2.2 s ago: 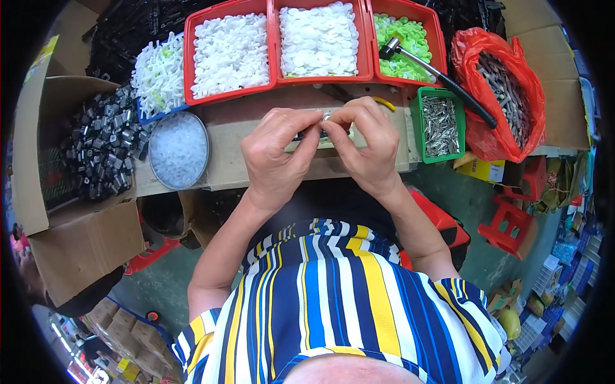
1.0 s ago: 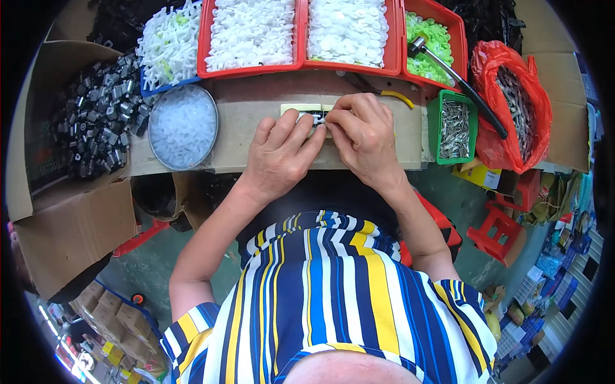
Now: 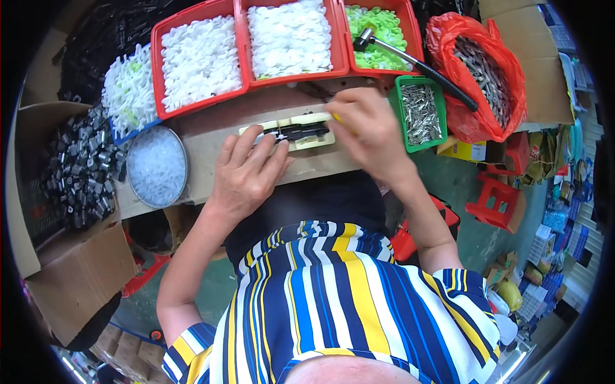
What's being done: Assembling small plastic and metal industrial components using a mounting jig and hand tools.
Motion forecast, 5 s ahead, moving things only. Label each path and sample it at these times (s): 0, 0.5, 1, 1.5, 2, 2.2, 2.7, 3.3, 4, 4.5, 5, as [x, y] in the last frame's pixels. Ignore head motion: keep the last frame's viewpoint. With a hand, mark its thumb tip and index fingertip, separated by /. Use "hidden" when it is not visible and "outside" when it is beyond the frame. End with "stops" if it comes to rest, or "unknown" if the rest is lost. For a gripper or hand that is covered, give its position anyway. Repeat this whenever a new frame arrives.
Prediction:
small green plastic gear: hidden hidden hidden hidden [365, 63] [355, 98] [330, 111] [325, 125] [296, 135] [285, 136] [285, 133]
small metal pin: hidden hidden hidden hidden [402, 92] [363, 98] [334, 110] [324, 130] [301, 135] hidden hidden
left hand: [282, 159]/[280, 145] [364, 81]/[349, 62] [357, 77]/[356, 64] [354, 72]/[362, 64] [360, 71]/[358, 56] [353, 105]/[349, 88] [332, 120]/[331, 104] [320, 136]/[325, 113] [298, 149]/[285, 128] [285, 158]/[285, 141] [279, 156]/[283, 141]
right hand: [334, 125]/[332, 111] [408, 112]/[411, 101] [409, 106]/[410, 101] [415, 104]/[419, 103] [404, 97]/[408, 94] [367, 100]/[372, 92] [339, 123]/[341, 114] [331, 129]/[335, 121] [307, 138]/[309, 131] [295, 135]/[295, 130] [311, 137]/[307, 122]

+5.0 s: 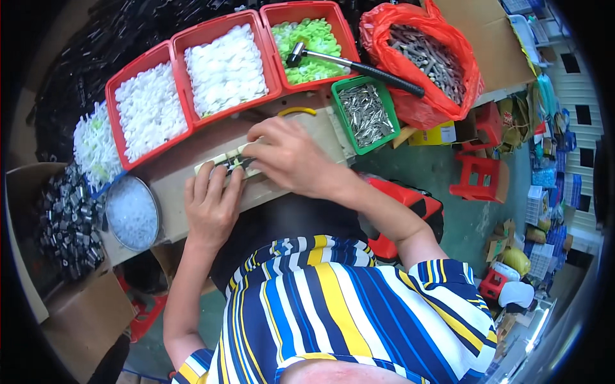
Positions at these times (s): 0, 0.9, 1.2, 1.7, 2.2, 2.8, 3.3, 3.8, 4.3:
white plastic lever piece: hidden hidden hidden [98, 116] [95, 176] [134, 191] [196, 168] [232, 168] [240, 159]
grey tube-shaped piece: hidden hidden hidden [429, 51] [425, 50] [299, 98] [230, 165] [251, 165] [261, 152]
left hand: [237, 184]/[236, 170] [105, 146]/[101, 136] [104, 131]/[102, 119] [100, 133]/[98, 127] [95, 182]/[92, 178] [132, 203]/[129, 199] [191, 183]/[190, 172] [229, 182]/[225, 168] [231, 172]/[226, 160]
right hand: [260, 162]/[252, 148] [417, 44]/[414, 34] [418, 49]/[415, 39] [424, 55]/[424, 45] [422, 56]/[421, 44] [317, 100]/[312, 91] [243, 164]/[236, 156] [261, 157]/[256, 161] [269, 145]/[270, 145]

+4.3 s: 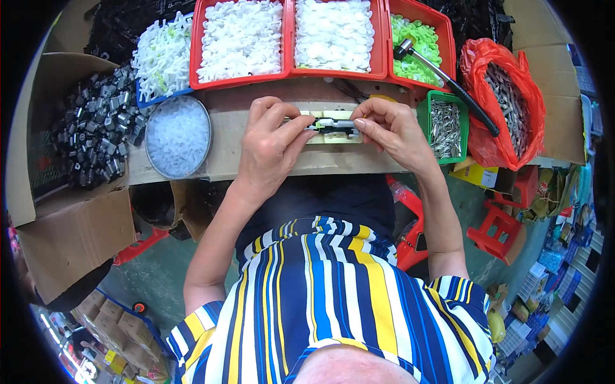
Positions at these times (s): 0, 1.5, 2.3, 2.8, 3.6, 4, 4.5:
small mallet with black handle: [453, 84] [453, 84] [453, 84] [453, 84] [453, 84] [450, 82] [414, 143]
black plastic housing cover: hidden hidden [308, 125] [298, 125] [321, 127] [326, 132] [326, 132]
left hand: [306, 132]/[308, 118] [320, 140]/[321, 123] [267, 121]/[265, 108] [264, 127]/[263, 115] [303, 137]/[305, 123] [327, 158]/[319, 113] [326, 154]/[319, 110]
right hand: [353, 122]/[352, 122] outside [330, 139]/[324, 119] [325, 138]/[315, 113] [329, 135]/[326, 112] [426, 67]/[434, 66] [390, 133]/[393, 115]

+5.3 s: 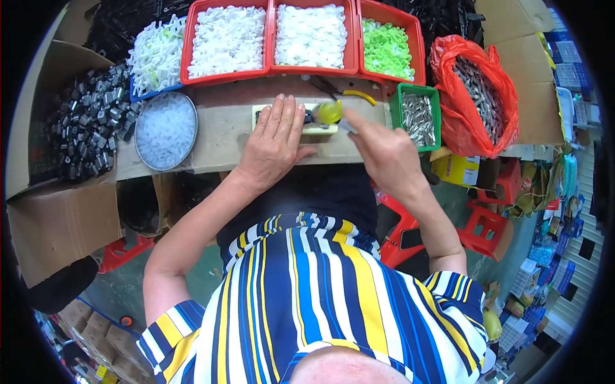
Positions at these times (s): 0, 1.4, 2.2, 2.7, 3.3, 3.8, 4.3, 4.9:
small mallet with black handle: [370, 142] [366, 131] [342, 121] [357, 134] [388, 139] [425, 86] [422, 76] [422, 76]
yellow-handled pliers: [344, 96] [344, 96] [344, 96] [344, 96] [344, 96] [344, 96] [343, 95] [355, 110]
black plastic housing body: [306, 118] [306, 118] [306, 118] [306, 118] [306, 118] [306, 119] [298, 108] [290, 112]
black plastic housing cover: [307, 115] [307, 115] [307, 115] [307, 115] [307, 115] [312, 113] [308, 95] [297, 99]
left hand: [309, 151]/[298, 108] [309, 161]/[305, 126] [302, 164]/[301, 130] [293, 155]/[287, 119] [303, 146]/[297, 113] [296, 133]/[298, 109] [296, 128]/[295, 99] [299, 119]/[293, 108]
right hand: [355, 137]/[346, 112] [337, 119]/[334, 83] [319, 116]/[311, 87] [339, 124]/[334, 101] [372, 133]/[370, 108] [406, 73]/[407, 62] [350, 123]/[357, 110] [356, 127]/[352, 121]

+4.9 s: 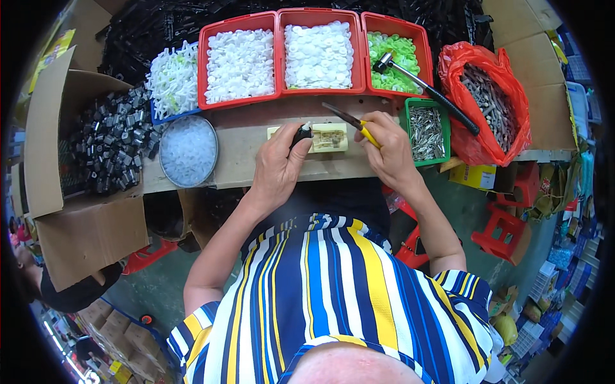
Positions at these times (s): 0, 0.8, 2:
yellow-handled pliers: [362, 129] [356, 177] [357, 123]
black plastic housing body: [299, 138] [310, 188] hidden
black plastic housing cover: [301, 135] [312, 185] hidden
left hand: [310, 140]/[305, 128] [307, 180]/[318, 205] [156, 168]/[158, 165]
right hand: [366, 142]/[362, 136] [360, 182]/[357, 179] outside

